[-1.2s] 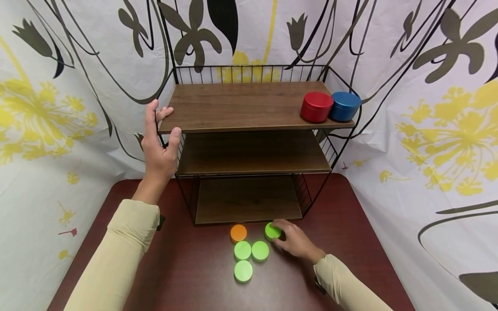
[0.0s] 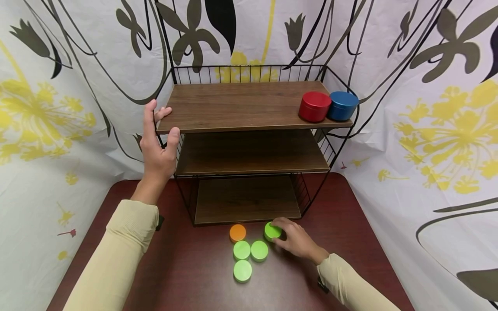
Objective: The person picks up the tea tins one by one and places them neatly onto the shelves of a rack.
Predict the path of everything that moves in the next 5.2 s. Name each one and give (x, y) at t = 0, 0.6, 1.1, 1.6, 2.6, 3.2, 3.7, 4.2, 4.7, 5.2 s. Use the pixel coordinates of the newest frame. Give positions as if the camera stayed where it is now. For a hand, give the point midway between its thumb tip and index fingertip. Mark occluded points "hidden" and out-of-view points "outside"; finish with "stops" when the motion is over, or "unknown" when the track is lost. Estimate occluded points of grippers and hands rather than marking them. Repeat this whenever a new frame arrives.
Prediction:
lime green round tea tin: (272, 232) (272, 231) (270, 231) (273, 229) (276, 220) (277, 215) (276, 212) (278, 206) (278, 196) (281, 180)
right hand: (276, 233) (275, 233) (273, 233) (275, 232) (279, 223) (280, 217) (279, 215) (280, 209) (281, 200) (284, 183)

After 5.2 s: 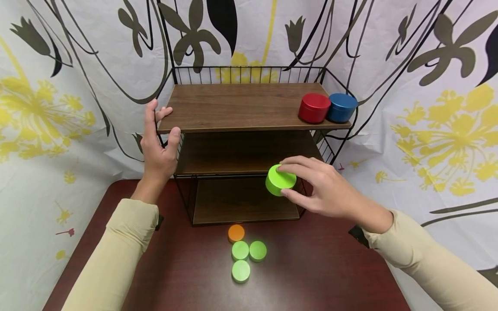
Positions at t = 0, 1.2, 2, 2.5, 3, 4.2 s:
lime green round tea tin: (280, 180) (287, 140) (289, 111) stops
right hand: (284, 183) (290, 140) (293, 109) (292, 104) stops

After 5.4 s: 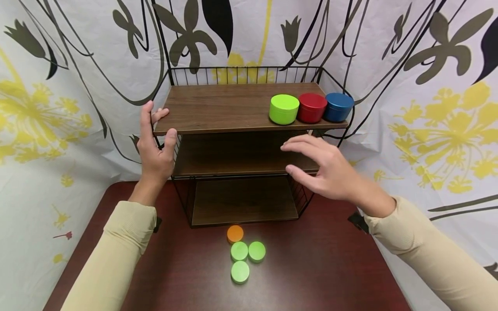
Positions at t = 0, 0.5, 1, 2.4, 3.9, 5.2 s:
right hand: (290, 159) (284, 178) unknown

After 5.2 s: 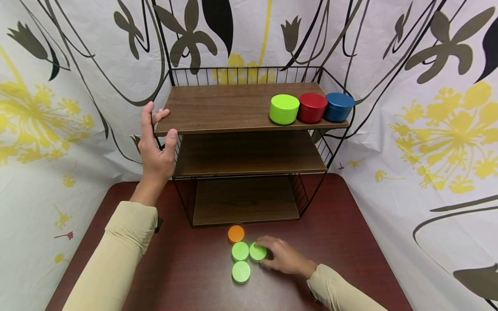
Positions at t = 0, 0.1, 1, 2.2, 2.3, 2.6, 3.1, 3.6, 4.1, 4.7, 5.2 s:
lime green round tea tin: (258, 251) (258, 251) (258, 252) (259, 246) (258, 245) (258, 242) (257, 233) (256, 227) (256, 210) (255, 194) (255, 178)
right hand: (262, 254) (261, 254) (262, 254) (263, 249) (263, 248) (262, 245) (261, 237) (260, 231) (261, 213) (260, 196) (260, 181)

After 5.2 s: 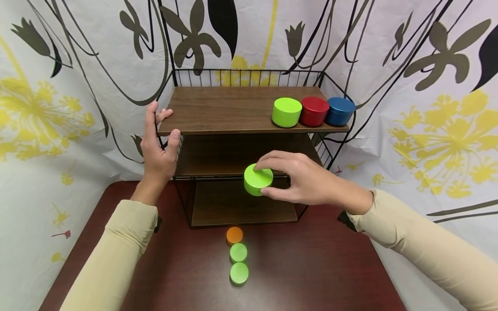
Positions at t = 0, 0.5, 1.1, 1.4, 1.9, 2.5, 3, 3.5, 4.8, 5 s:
lime green round tea tin: (258, 180) (259, 152) (257, 120) (259, 111) stops
right hand: (263, 182) (264, 154) (262, 119) (264, 111) (261, 110) (261, 111) (263, 109) (267, 118) (267, 180) (266, 186)

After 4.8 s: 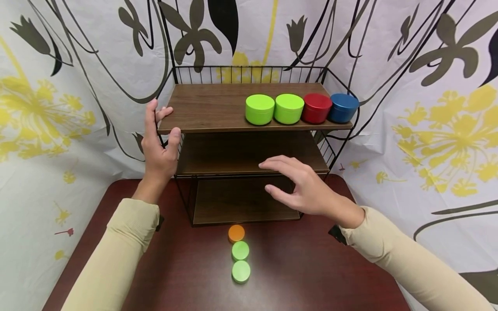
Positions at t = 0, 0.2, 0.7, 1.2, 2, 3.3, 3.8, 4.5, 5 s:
right hand: (268, 178) (267, 185) (259, 204) (251, 220) (247, 243) (247, 272) (245, 275) (242, 281) (242, 280)

